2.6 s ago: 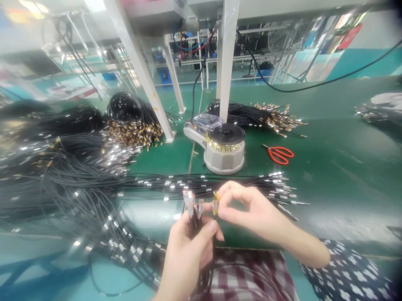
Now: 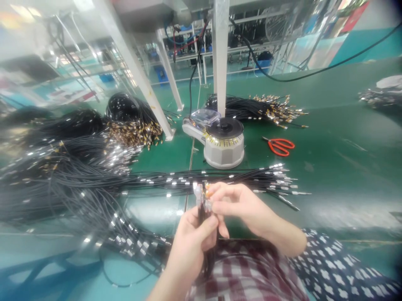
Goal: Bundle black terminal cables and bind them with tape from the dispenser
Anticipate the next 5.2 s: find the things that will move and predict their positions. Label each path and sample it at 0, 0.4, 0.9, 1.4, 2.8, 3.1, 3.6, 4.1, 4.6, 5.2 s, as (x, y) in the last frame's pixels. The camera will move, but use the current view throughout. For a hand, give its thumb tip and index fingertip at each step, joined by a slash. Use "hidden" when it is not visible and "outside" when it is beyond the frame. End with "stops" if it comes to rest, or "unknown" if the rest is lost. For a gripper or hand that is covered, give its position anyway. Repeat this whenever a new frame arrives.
bunch of black cables with silver connectors: (202, 213) (197, 204) (198, 207) (194, 212) (194, 212) (195, 215) (193, 206) (196, 205) (196, 206) (200, 210)
yellow tape piece: (208, 201) (231, 207) hidden hidden hidden hidden hidden hidden hidden hidden
yellow tape piece: hidden hidden (221, 195) (215, 202) (213, 203) (212, 203) (213, 205) (212, 203) (208, 206) (212, 207)
yellow tape piece: (208, 192) (219, 183) (221, 182) (210, 185) (215, 184) (216, 185) (218, 182) (220, 185) stops
left hand: (220, 212)/(217, 224) (209, 203)/(210, 206) (211, 206)/(212, 205) (212, 205)/(210, 207) (215, 211)/(213, 199) (213, 209)/(211, 199) (209, 202)/(209, 206) (209, 202)/(210, 204) (212, 209)/(207, 209) (215, 211)/(212, 212)
right hand: (211, 207)/(214, 209) (231, 195)/(227, 194) (220, 199)/(225, 192) (212, 197)/(219, 206) (214, 203)/(220, 194) (217, 203)/(221, 195) (220, 205)/(223, 198) (217, 202)/(227, 196) (215, 205)/(225, 197) (214, 203)/(232, 192)

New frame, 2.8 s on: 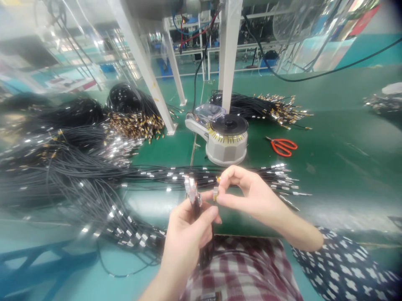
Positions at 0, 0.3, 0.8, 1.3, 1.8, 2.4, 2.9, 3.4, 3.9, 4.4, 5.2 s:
bunch of black cables with silver connectors: (196, 207) (196, 209) (194, 201) (198, 200) (198, 201) (202, 205) (203, 206) (204, 202) (196, 199) (189, 201) (193, 201)
yellow tape piece: (219, 179) (219, 180) (221, 178) (223, 181) (219, 181) (222, 182) (214, 184) (210, 184) (218, 171) (221, 183) hidden
left hand: (218, 206)/(215, 195) (215, 204)/(213, 195) (211, 197)/(211, 202) (212, 197)/(212, 200) (214, 205)/(208, 204) (217, 206)/(214, 208) (219, 207)/(218, 211) (218, 202)/(218, 210) (207, 197)/(208, 199) (209, 199)/(205, 202) (214, 201)/(209, 205)
right hand: (217, 199)/(224, 190) (219, 199)/(225, 191) (223, 201)/(227, 194) (220, 198)/(230, 192) (217, 200)/(228, 193) (217, 198)/(235, 188) (213, 202)/(226, 188) (224, 179)/(218, 180) (215, 188)/(216, 199) (231, 168)/(225, 180) (221, 192)/(215, 192)

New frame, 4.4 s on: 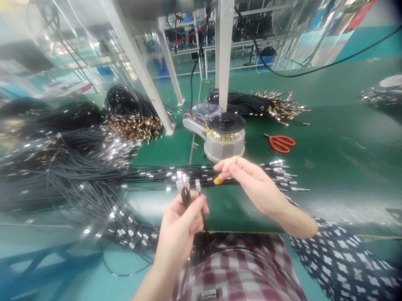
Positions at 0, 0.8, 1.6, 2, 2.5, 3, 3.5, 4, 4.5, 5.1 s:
bunch of black cables with silver connectors: (187, 199) (191, 200) (192, 206) (193, 206) (194, 206) (194, 206) (194, 206) (194, 201) (194, 202) (201, 201)
yellow tape piece: (217, 181) hidden (212, 196) (212, 195) (212, 195) (212, 196) (212, 194) (208, 192) (209, 194) (211, 194)
left hand: (206, 197)/(203, 200) (212, 199)/(207, 203) (212, 200)/(209, 200) (213, 201)/(210, 203) (213, 201)/(210, 203) (214, 202)/(211, 204) (218, 203)/(213, 203) (214, 198)/(206, 202) (211, 200)/(206, 203) (216, 200)/(213, 199)
right hand: (227, 166)/(221, 177) (218, 190)/(213, 190) (215, 195)/(221, 203) (215, 195)/(220, 203) (214, 194)/(220, 203) (214, 194)/(220, 203) (214, 194)/(219, 201) (217, 184)/(209, 193) (211, 191)/(216, 200) (212, 191)/(216, 199)

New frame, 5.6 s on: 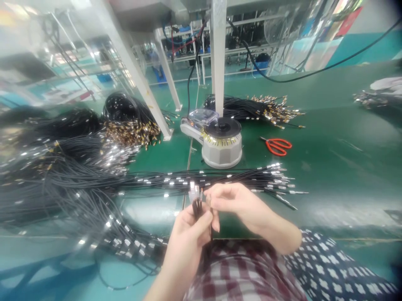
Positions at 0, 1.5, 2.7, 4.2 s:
yellow tape piece: hidden hidden (223, 140) (210, 203)
yellow tape piece: hidden hidden (231, 132) (212, 190)
left hand: (215, 207)/(214, 215) (214, 201)/(212, 209) (214, 206)/(210, 214) (210, 202)/(209, 204)
right hand: (209, 202)/(212, 210) (231, 136)/(235, 146) (224, 141)/(231, 132) (213, 204)/(215, 204)

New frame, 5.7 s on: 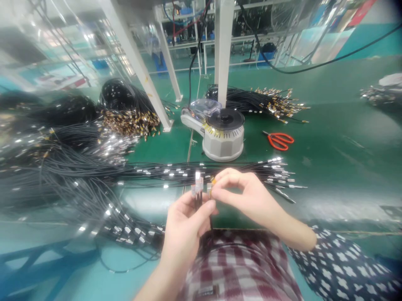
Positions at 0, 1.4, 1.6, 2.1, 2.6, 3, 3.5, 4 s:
yellow tape piece: (214, 181) (205, 176) (208, 174) (203, 176) (213, 169) (220, 161) (213, 170) (219, 189)
left hand: (215, 200)/(210, 198) (213, 195)/(212, 196) (213, 197)/(209, 194) (213, 197)/(213, 207) (214, 195)/(212, 202) (211, 192)/(215, 193) (203, 190)/(208, 191) (208, 193)/(207, 192)
right hand: (211, 193)/(214, 199) (208, 191)/(211, 195) (208, 192)/(213, 195) (210, 188)/(213, 200) (219, 173)/(213, 178) (224, 169)/(218, 172) (214, 186)/(216, 190) (224, 176)/(224, 192)

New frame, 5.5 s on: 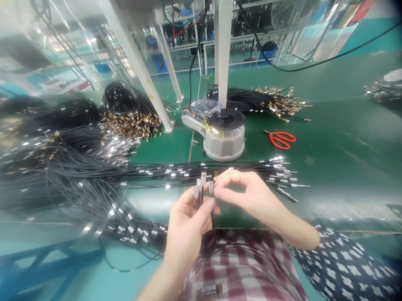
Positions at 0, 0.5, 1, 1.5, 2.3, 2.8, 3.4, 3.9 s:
bunch of black cables with silver connectors: (202, 198) (202, 198) (201, 199) (201, 199) (197, 200) (197, 201) (194, 200) (197, 201)
right hand: (215, 192)/(218, 199) (214, 191)/(217, 197) (214, 190)/(215, 197) (213, 191)/(217, 198) (216, 184)/(214, 199) (214, 194)/(217, 201) stops

